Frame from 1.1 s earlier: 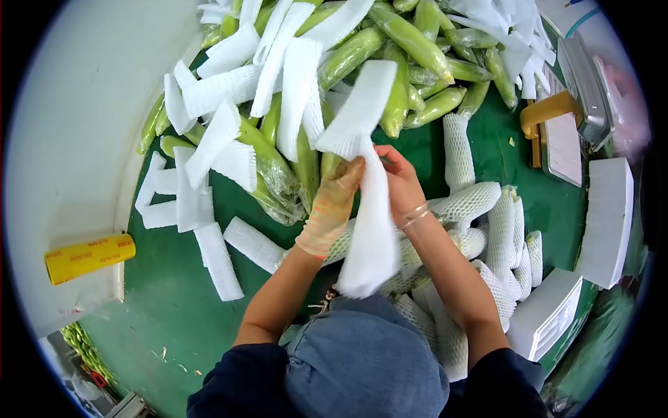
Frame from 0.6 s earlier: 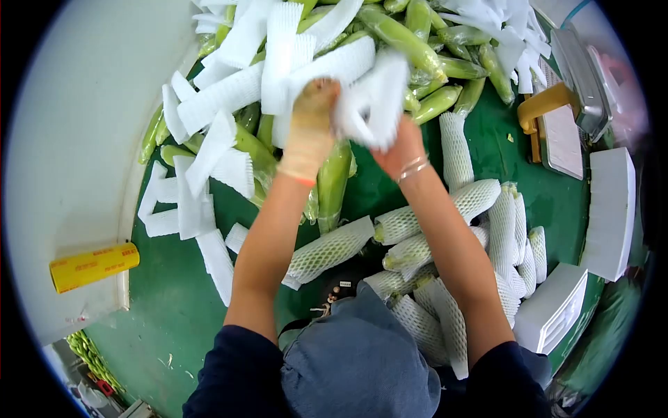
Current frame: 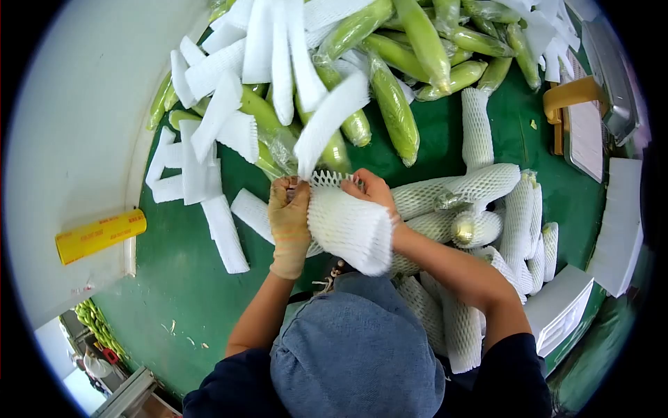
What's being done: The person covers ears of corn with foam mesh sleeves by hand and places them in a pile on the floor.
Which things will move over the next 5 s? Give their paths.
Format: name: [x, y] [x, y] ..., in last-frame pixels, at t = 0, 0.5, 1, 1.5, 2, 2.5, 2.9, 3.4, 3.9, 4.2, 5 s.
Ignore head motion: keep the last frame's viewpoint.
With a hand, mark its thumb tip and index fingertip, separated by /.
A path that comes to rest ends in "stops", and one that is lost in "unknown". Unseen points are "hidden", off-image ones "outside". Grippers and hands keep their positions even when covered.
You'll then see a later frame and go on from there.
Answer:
white foam mesh sleeve: [350, 223] [379, 199] [483, 289] stops
white foam mesh sleeve: [331, 120] [331, 120] [331, 120] [361, 148] [429, 177] [457, 178] [468, 175] [431, 170] [444, 145] [467, 100] [482, 215]
plastic-wrapped ear of corn: [332, 152] [359, 202] [480, 287] [482, 281] stops
plastic-wrapped ear of corn: [395, 110] [395, 110] [395, 110] [395, 110] [395, 110] [395, 110] [395, 110] [401, 94] [413, 91] [442, 60] [481, 202]
left hand: [303, 183]/[303, 182] [354, 220]/[353, 204] [350, 209]/[330, 187] [330, 243]/[323, 218] [385, 127]/[391, 116] [427, 146]/[422, 122] [432, 138]/[427, 119] [405, 125]/[394, 126] [392, 104]/[403, 100] [422, 41]/[415, 63] [449, 135]/[436, 139]
right hand: [345, 182]/[351, 189] [381, 235]/[382, 175] [477, 321]/[499, 268] [359, 130]/[374, 97] [415, 110]/[410, 109] [427, 106]/[430, 113] [435, 98]/[430, 117] [420, 129]/[428, 134] [411, 93]/[420, 102] [451, 47]/[447, 57] [482, 154]/[466, 138]

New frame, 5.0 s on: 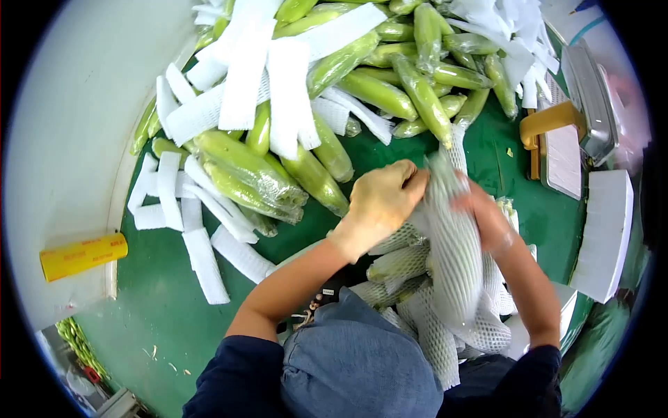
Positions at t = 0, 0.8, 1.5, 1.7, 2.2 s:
white foam mesh sleeve: [455, 251] [412, 329] stops
plastic-wrapped ear of corn: [453, 240] [410, 326] stops
white foam mesh sleeve: hidden [418, 181] [386, 154] [424, 179] [451, 150]
left hand: [423, 177]/[410, 181] [401, 197]/[410, 183] [430, 125]/[441, 122] [454, 127]/[452, 122] [425, 116]/[424, 115]
right hand: [454, 195]/[440, 178] [429, 149]/[432, 100] [448, 137]/[441, 132] [446, 135]/[447, 133] [453, 111]/[453, 113]

